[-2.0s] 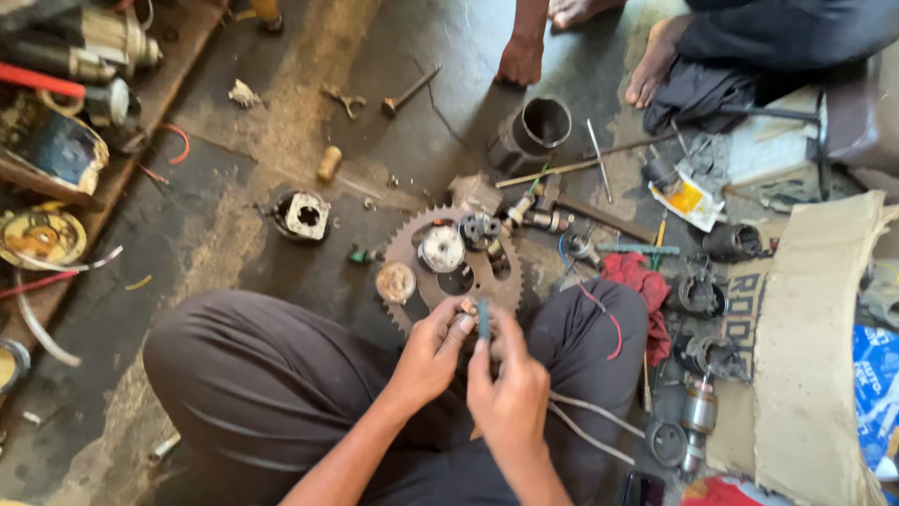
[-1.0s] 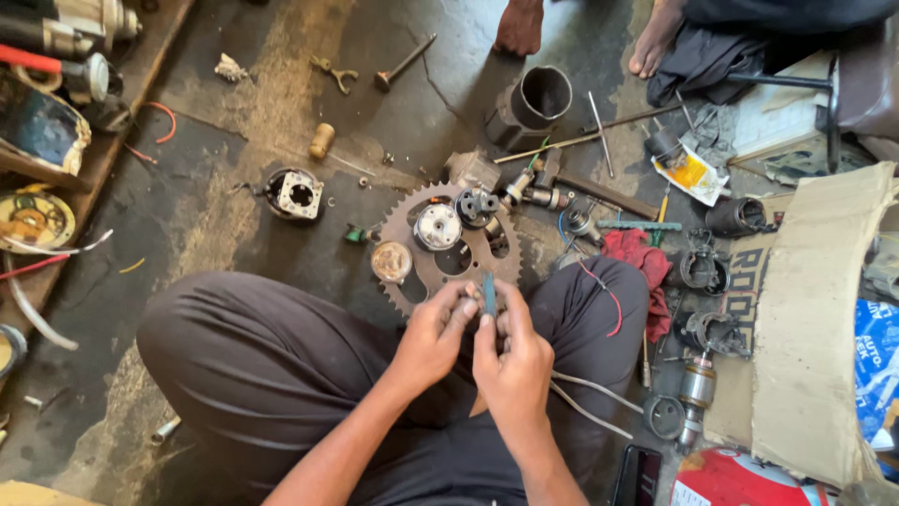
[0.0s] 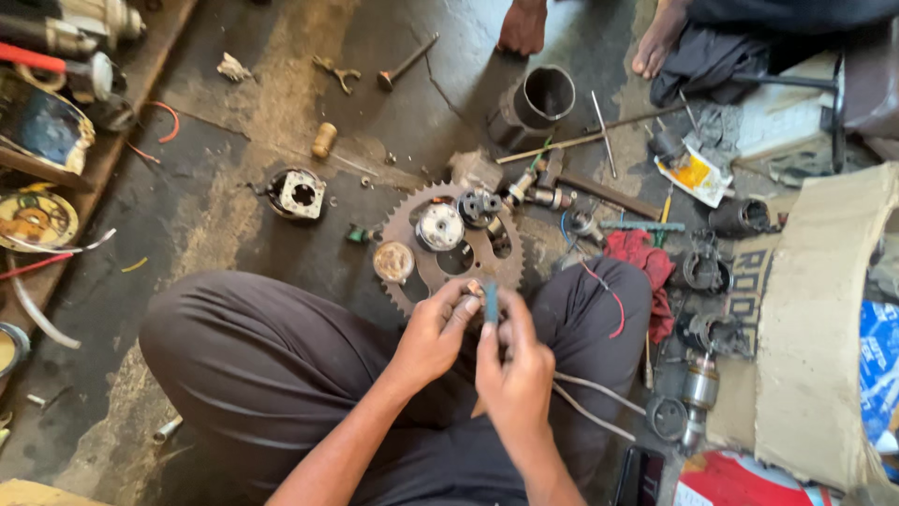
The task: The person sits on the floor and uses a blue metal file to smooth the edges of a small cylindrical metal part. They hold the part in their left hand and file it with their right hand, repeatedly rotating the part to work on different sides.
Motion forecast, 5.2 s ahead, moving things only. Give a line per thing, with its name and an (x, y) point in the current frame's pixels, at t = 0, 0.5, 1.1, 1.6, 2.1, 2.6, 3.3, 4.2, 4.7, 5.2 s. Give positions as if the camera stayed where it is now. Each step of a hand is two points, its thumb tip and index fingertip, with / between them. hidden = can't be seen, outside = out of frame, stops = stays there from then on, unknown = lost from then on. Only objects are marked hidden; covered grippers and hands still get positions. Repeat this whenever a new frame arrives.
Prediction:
blue flat metal file: (490, 304) (485, 303) (489, 287) (488, 288) (488, 285) (490, 289) (536, 299) (506, 299) (500, 308) (502, 301)
left hand: (476, 301)/(482, 289) (473, 298)/(480, 287) (472, 300)/(481, 289) (471, 297)/(480, 291) (470, 297)/(482, 288) (472, 294)/(481, 291) (475, 296)/(493, 290) (487, 308)/(495, 297) (484, 308)/(494, 298) (488, 312)/(497, 306)
right hand: (486, 325)/(499, 288) (485, 324)/(495, 288) (486, 311)/(502, 276) (486, 310)/(495, 275) (485, 316)/(495, 278) (482, 316)/(494, 278) (531, 331)/(552, 285) (499, 327)/(519, 286) stops

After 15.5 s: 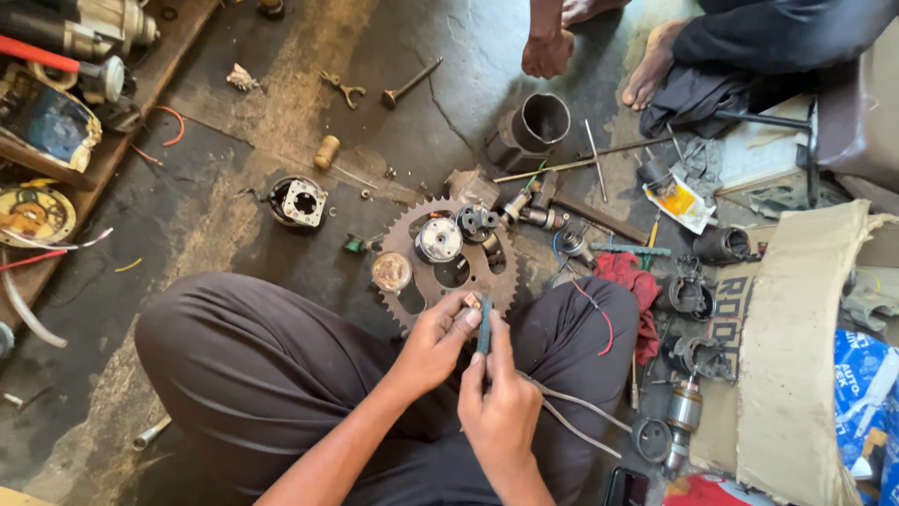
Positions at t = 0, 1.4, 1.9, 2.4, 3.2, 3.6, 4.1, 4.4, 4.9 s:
blue flat metal file: (485, 325) (491, 305) (486, 305) (486, 323) (511, 307) (502, 309) (498, 314) (489, 321) (477, 322)
right hand: (480, 349)/(499, 305) (485, 334)/(506, 298) (479, 333)/(502, 298) (481, 346)/(502, 309) (510, 339)/(521, 304) (504, 340)/(516, 303) (499, 341)/(509, 305) (489, 352)/(499, 312) (474, 350)/(491, 312)

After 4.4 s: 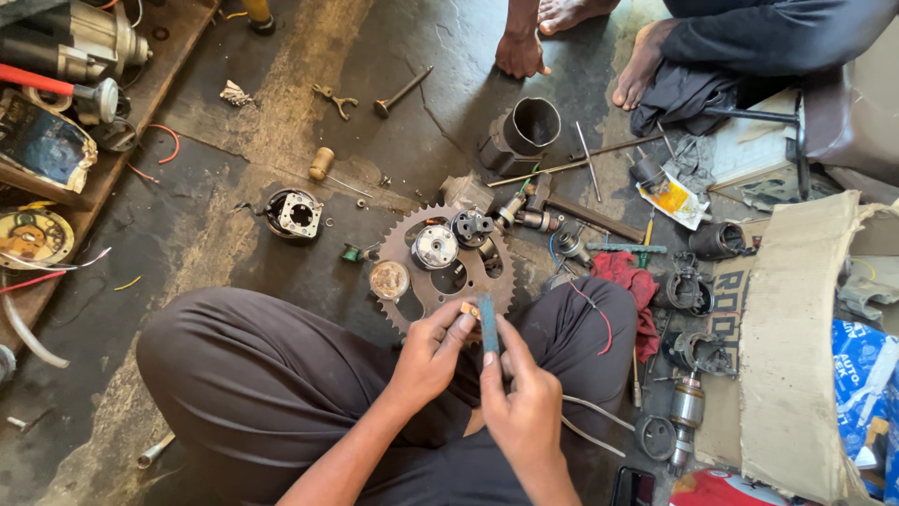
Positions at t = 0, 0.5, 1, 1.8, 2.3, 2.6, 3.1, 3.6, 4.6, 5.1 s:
blue flat metal file: (489, 325) (476, 327) (474, 323) (480, 313) (482, 313) (488, 307) (519, 267) (486, 228) (511, 270) (485, 300)
small copper-colored metal part: (471, 309) (461, 305) (459, 302) (464, 305) (466, 305) (474, 311) (462, 293) (471, 302) (469, 304) (470, 311)
left hand: (470, 317)/(482, 306) (460, 314)/(474, 303) (459, 315)/(472, 305) (465, 314)/(475, 314) (466, 312)/(478, 312) (475, 321)/(483, 318) (458, 300)/(477, 299) (466, 306)/(482, 309) (467, 309)/(481, 303) (472, 314)/(474, 312)
right hand: (490, 356)/(498, 316) (475, 355)/(490, 315) (473, 348)/(488, 312) (480, 345)/(495, 309) (480, 348)/(495, 311) (485, 340)/(499, 304) (528, 289)/(527, 268) (460, 237)/(489, 214) (507, 298)/(515, 271) (484, 323)/(498, 286)

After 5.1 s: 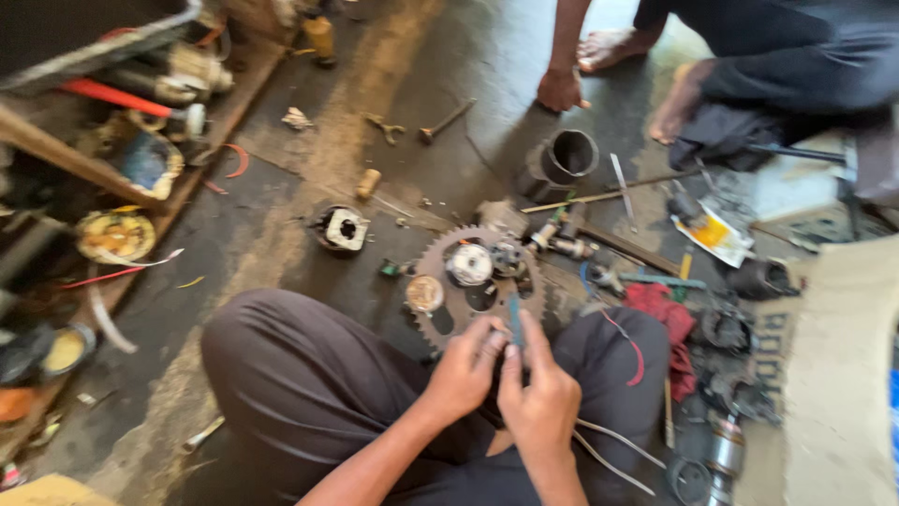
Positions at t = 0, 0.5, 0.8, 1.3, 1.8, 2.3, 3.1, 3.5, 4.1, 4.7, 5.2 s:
blue flat metal file: (514, 322) (523, 301) (567, 284) (531, 298) (603, 245) (534, 319) (511, 321) (505, 327) (508, 319) (507, 336) (488, 318)
small copper-colored metal part: (499, 332) (500, 325) (499, 319) (496, 323) (491, 322) (492, 322) (492, 324) (489, 323) (491, 326) (492, 319) (475, 302)
left hand: (501, 335)/(503, 334) (501, 332)/(507, 329) (497, 325)/(512, 328) (494, 328)/(510, 330) (489, 327)/(504, 328) (491, 329)/(505, 325) (493, 332)/(502, 326) (492, 331)/(498, 327) (492, 337)/(498, 331) (492, 331)/(498, 324) (480, 310)/(495, 306)
right hand: (513, 344)/(528, 309) (521, 331)/(540, 297) (547, 290)/(553, 266) (502, 318)/(498, 284) (611, 290)/(597, 238) (535, 348)/(545, 322) (506, 352)/(522, 317) (499, 352)/(517, 318) (505, 347)/(519, 312) (505, 356)/(520, 318) (492, 346)/(505, 308)

